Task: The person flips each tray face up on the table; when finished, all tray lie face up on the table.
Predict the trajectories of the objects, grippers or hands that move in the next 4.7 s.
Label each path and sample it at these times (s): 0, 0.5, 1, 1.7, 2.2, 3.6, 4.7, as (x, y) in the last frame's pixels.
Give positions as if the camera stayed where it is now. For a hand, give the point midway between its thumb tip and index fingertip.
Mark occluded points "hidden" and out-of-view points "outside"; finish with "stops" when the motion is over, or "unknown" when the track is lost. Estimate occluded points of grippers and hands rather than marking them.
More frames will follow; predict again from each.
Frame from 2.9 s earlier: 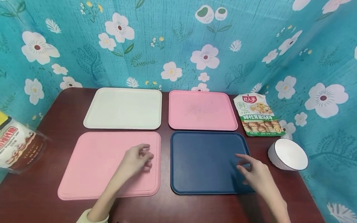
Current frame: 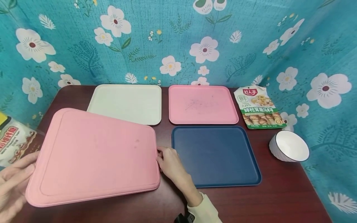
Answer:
large light pink tray: (100, 157) (95, 148) (112, 142) (139, 137) (160, 139) (132, 151) (114, 161)
right hand: (159, 153) (151, 157) (150, 154) (137, 84) (159, 82) (183, 134) (164, 154)

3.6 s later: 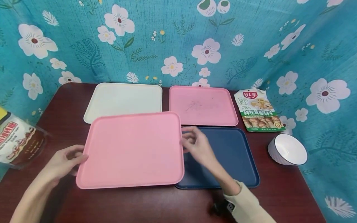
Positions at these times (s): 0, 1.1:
large light pink tray: (133, 150) (114, 160)
left hand: (90, 153) (72, 157)
right hand: (184, 134) (164, 154)

